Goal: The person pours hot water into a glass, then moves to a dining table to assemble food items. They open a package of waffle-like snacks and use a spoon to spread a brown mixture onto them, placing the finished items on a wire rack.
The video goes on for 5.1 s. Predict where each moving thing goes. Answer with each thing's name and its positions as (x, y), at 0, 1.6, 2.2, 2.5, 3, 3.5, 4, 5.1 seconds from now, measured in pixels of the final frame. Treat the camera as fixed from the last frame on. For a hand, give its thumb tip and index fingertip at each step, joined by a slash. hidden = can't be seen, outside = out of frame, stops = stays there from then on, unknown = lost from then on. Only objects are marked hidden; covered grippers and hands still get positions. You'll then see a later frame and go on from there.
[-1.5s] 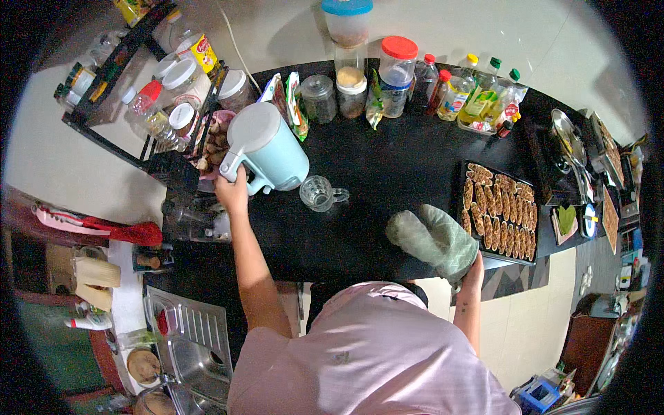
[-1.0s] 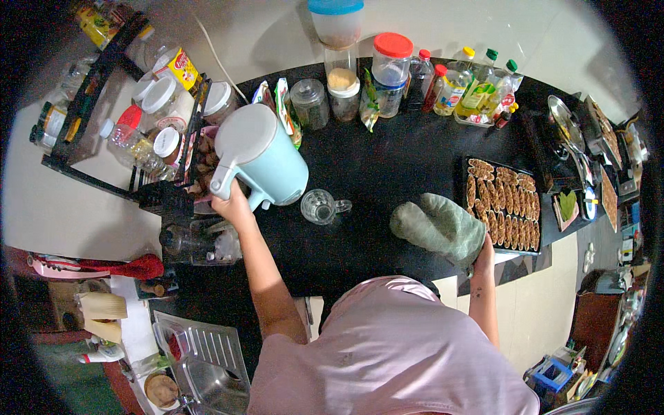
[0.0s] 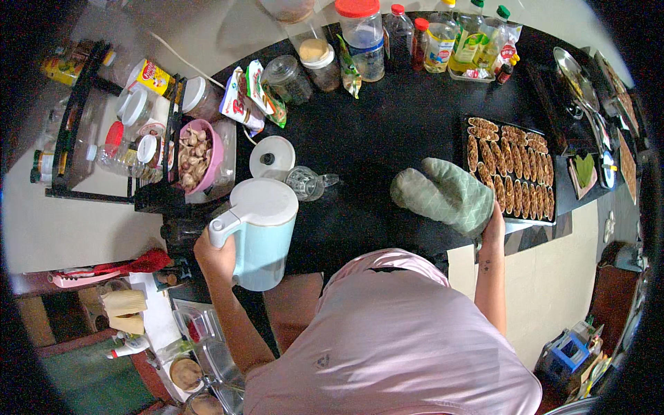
light blue electric kettle: (259, 232) (248, 227) (248, 221) (249, 220) (248, 218) (253, 220) (254, 202) (242, 151)
clear glass mug: (306, 184) (306, 184) (306, 184) (306, 184) (306, 184) (305, 183) (313, 171) (334, 151)
green oven mitt: (444, 195) (446, 208) (434, 218) (429, 223) (437, 210) (437, 210) (437, 210) (433, 220)
left hand: (224, 231)/(219, 225) (222, 211)/(215, 203) (223, 202)/(215, 192) (224, 201)/(216, 191) (223, 201)/(216, 194) (221, 221)/(216, 210) (218, 221)/(215, 213) (209, 169)/(207, 167)
right hand: (493, 196)/(478, 192) (493, 211)/(479, 205) (479, 225)/(465, 219) (468, 239)/(461, 248) (366, 191)/(365, 182) (326, 186)/(329, 181) (333, 179)/(339, 177) (463, 242)/(474, 242)

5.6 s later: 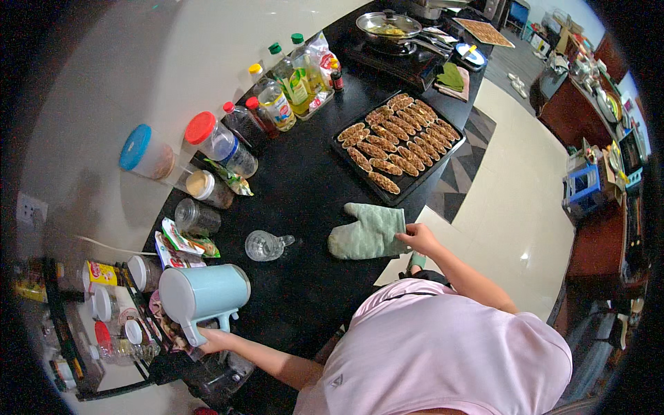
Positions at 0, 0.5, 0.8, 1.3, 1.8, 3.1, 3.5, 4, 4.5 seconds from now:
light blue electric kettle: (204, 295) (210, 298) (257, 314) hidden hidden hidden hidden hidden hidden
green oven mitt: (368, 232) (394, 261) (451, 257) (580, 298) (594, 286) (616, 331) (600, 366) hidden hidden
left hand: (191, 325)/(191, 325) (201, 325)/(186, 349) (320, 246)/(313, 243) (586, 244)/(589, 239) (597, 286)/(593, 280) (617, 333)/(615, 332) unknown
right hand: (398, 236)/(403, 237) (416, 254)/(411, 256) (467, 257)/(462, 258) (570, 308)/(567, 316) (587, 291)/(585, 294) (614, 336)/(612, 337) (601, 366)/(599, 368) unknown

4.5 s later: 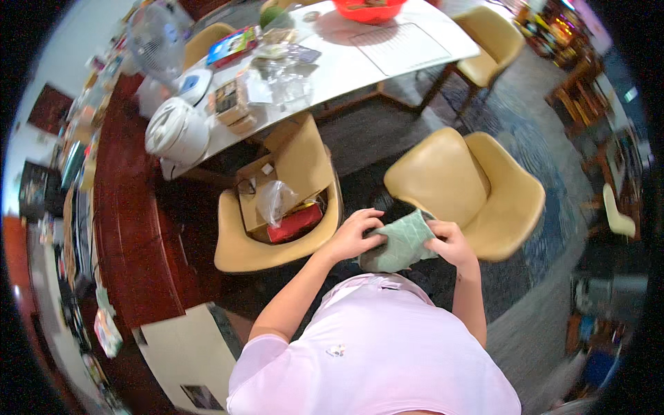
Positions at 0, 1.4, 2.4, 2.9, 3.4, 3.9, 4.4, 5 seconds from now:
green oven mitt: (398, 243) (287, 231) stops
empty clear plastic clamshell box: (282, 85) (282, 85) (282, 85) (282, 85) (282, 85) (282, 85) (282, 85) (291, 98)
left hand: (380, 240)/(381, 225) (276, 198)/(270, 203) (348, 52)/(346, 54) (352, 24)/(344, 24) (373, 11)/(368, 9) (280, 91)/(270, 96) (280, 112)/(277, 125) (302, 106)/(293, 116)
right hand: (427, 244)/(422, 238) (413, 110)/(414, 110) (414, 39)/(414, 40) (410, 5)/(412, 8) (385, 6)/(382, 6) (384, 0)/(382, 1) (306, 51)/(294, 43) (306, 102)/(299, 100)

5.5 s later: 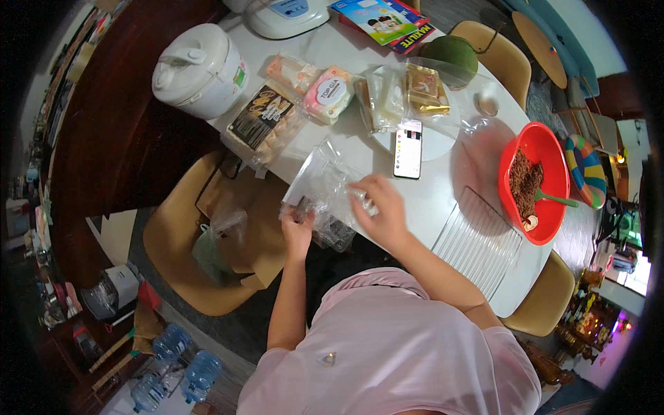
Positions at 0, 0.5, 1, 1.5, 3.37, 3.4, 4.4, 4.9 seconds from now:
empty clear plastic clamshell box: (324, 192) (324, 200) (336, 238) (266, 291) (75, 290) (75, 293) (101, 299) (96, 300)
left hand: (313, 210)/(296, 196) (319, 228)/(310, 214) (317, 253)/(321, 242) (262, 301)/(275, 285) (113, 319)/(115, 319) (111, 319)/(113, 319) (103, 286)/(103, 289) (103, 287)/(103, 290)
right hand: (348, 209)/(345, 189) (345, 254)/(335, 232) (360, 270)/(351, 264) (308, 305)/(296, 293) (82, 278)/(74, 277) (80, 279)/(73, 280) (101, 290)/(101, 291) (95, 286)/(91, 289)

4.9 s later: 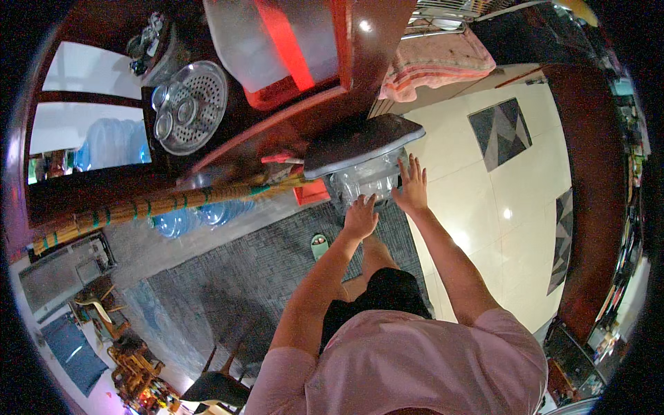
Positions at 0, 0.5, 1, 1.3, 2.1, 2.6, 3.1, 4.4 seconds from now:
tan armchair with dark back: hidden hidden (223, 409) (223, 409) (221, 406) (224, 405) outside hidden
left hand: (376, 214)/(372, 194) (308, 300)/(307, 298) (289, 367)/(288, 365) (276, 395)/(277, 393) outside outside outside outside
right hand: (396, 189)/(402, 157) (362, 234)/(349, 220) (262, 289)/(256, 284) (228, 322)/(225, 319) (226, 394)/(224, 391) (237, 401)/(235, 398) outside outside

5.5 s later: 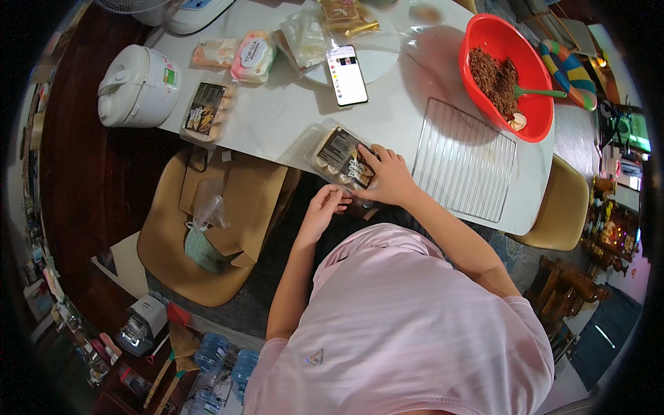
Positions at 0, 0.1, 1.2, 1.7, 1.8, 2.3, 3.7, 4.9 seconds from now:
clear snack box with black label: (347, 162) (346, 163) (347, 160) (341, 155) (341, 154) (346, 161) (279, 146) (279, 146)
wrapped pack of pale wafer snacks: hidden hidden hidden hidden hidden (334, 138) (357, 112) (508, 171)
left hand: (338, 193)/(343, 191) (340, 190)/(345, 190) (351, 178)/(355, 179) (354, 176)/(350, 183) (353, 175)/(350, 180) (327, 174)/(328, 181) (327, 129)/(311, 97) (493, 140)/(497, 158)
right hand: (361, 193)/(364, 147) (360, 194)/(364, 150) (362, 182)/(368, 154) (358, 184)/(359, 161) (358, 184)/(359, 164) (392, 165)/(398, 164) (368, 145)/(382, 126) (537, 163)/(536, 163)

